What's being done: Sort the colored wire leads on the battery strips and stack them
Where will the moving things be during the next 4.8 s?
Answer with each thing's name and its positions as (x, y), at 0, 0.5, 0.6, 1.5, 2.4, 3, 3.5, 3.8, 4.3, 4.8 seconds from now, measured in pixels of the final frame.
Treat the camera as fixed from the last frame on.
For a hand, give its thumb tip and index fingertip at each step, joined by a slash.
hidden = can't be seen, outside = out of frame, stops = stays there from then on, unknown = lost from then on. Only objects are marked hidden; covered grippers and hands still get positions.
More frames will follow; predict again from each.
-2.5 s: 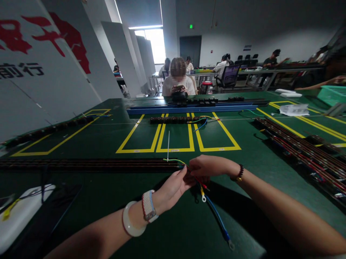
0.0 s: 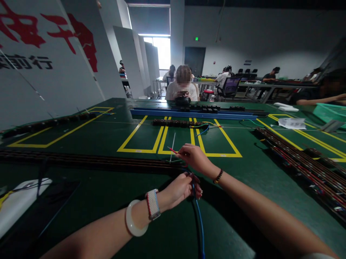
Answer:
left hand: (195, 175)/(198, 180) (195, 176)/(198, 180) (195, 174)/(198, 180) (193, 175)/(187, 189) (191, 178)/(191, 185) (193, 175)/(199, 178) (193, 171)/(194, 177) stops
right hand: (177, 155)/(180, 158) (181, 153)/(179, 150) (192, 144)/(189, 144) (191, 160)/(193, 162) (193, 176)/(194, 166) (190, 177)/(198, 179) (197, 182)/(199, 183) (199, 178)/(207, 183) (197, 158)/(201, 158) (200, 185)/(193, 178)

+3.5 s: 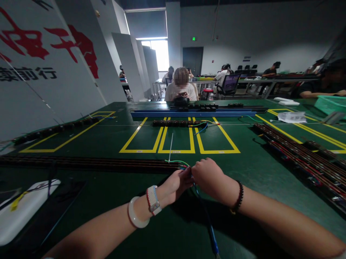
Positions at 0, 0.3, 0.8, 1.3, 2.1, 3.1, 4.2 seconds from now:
left hand: (190, 168)/(192, 173) (193, 170)/(196, 172) (190, 167)/(193, 174) (190, 171)/(194, 172) (196, 177)/(200, 177) (192, 173)/(194, 181) (192, 176)/(187, 187)
right hand: (195, 178)/(197, 179) (196, 174)/(204, 178) (195, 156)/(200, 156) (197, 180)/(190, 175) (173, 160)/(176, 161) (191, 150)/(192, 153) (183, 164)/(187, 167)

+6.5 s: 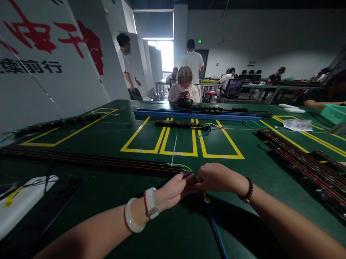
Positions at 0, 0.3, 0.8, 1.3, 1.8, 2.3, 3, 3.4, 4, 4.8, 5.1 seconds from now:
left hand: (197, 179)/(198, 178) (194, 176)/(198, 178) (192, 173)/(194, 180) (192, 176)/(196, 178) (196, 180)/(200, 182) (196, 180)/(202, 185) (195, 177)/(189, 194) (197, 182)/(187, 196) (192, 186)/(187, 197) (198, 179)/(197, 190) (196, 176)/(202, 184)
right hand: (195, 186)/(205, 185) (200, 177)/(211, 179) (199, 160)/(205, 160) (194, 190)/(190, 192) (181, 162)/(184, 163) (172, 174)/(174, 171) (195, 167)/(196, 171) (195, 167)/(196, 172) (187, 167)/(181, 174) (192, 185)/(201, 186) (194, 188)/(200, 187)

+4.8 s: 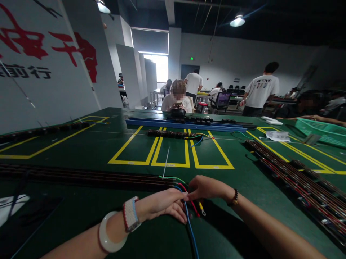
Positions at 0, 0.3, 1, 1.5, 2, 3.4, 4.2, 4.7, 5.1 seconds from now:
long black battery strip with green, red and blue leads and a white zip tie: (89, 176) (90, 176) (96, 176) (93, 174) (89, 175) (84, 174) (82, 176) (76, 178) (77, 178)
left hand: (191, 193)/(189, 204) (189, 189)/(195, 198) (188, 187)/(190, 189) (190, 185)/(192, 191) (189, 186)/(192, 190) (188, 188)/(191, 191) (191, 195)/(197, 195) (189, 188)/(194, 198) (190, 197)/(180, 210)
right hand: (185, 200)/(194, 200) (187, 202)/(193, 201) (188, 199)/(186, 191) (188, 203)/(195, 197) (198, 199)/(200, 200) (191, 201)/(189, 206) (162, 180)/(165, 180) (191, 173)/(188, 173) (199, 179)/(196, 179)

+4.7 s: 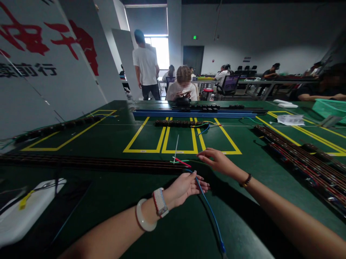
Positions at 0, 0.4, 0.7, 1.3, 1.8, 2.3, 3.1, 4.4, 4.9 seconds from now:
long black battery strip with green, red and blue leads and a white zip tie: (100, 164) (101, 165) (97, 167) (92, 174) (99, 168) (127, 146) (157, 128) (161, 128) (161, 128)
short black battery strip with yellow, red and blue leads: (321, 154) (321, 154) (321, 154) (321, 154) (321, 154) (321, 154) (321, 154) hidden (298, 112)
left hand: (197, 172)/(202, 179) (198, 178)/(190, 190) (197, 184)/(188, 189) (149, 178)/(153, 156) (141, 174)/(145, 160) (169, 148)/(166, 138) (190, 132)/(188, 125) (148, 173)/(153, 157) (169, 194)/(178, 178)
right hand: (199, 158)/(196, 158) (206, 163)/(204, 164) (206, 165)/(204, 165) (168, 196)/(161, 178) (186, 172)/(191, 165) (208, 140)/(211, 136) (222, 127)/(221, 127) unknown

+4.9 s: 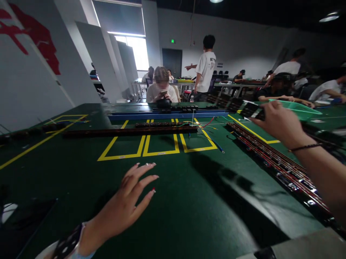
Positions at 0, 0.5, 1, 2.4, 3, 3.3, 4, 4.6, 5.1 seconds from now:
short black battery strip with yellow, red and blue leads: (251, 110) (135, 171) (127, 174) (109, 171) (103, 174) (107, 172) stops
left hand: (149, 194)/(158, 177) (180, 239)/(192, 227) (169, 201)/(175, 191) (168, 182)/(171, 186) (171, 168)/(175, 168) (171, 168)/(175, 168) (172, 169)/(180, 174) (172, 169)/(174, 174) (170, 168)/(177, 172)
right hand: (249, 119)/(262, 108) (130, 177)/(139, 167) (178, 168)/(178, 157) (168, 172)/(173, 178) (174, 172)/(171, 173) (169, 174)/(169, 176) (173, 175)/(182, 180) (176, 160)/(178, 157) (176, 185)/(171, 187)

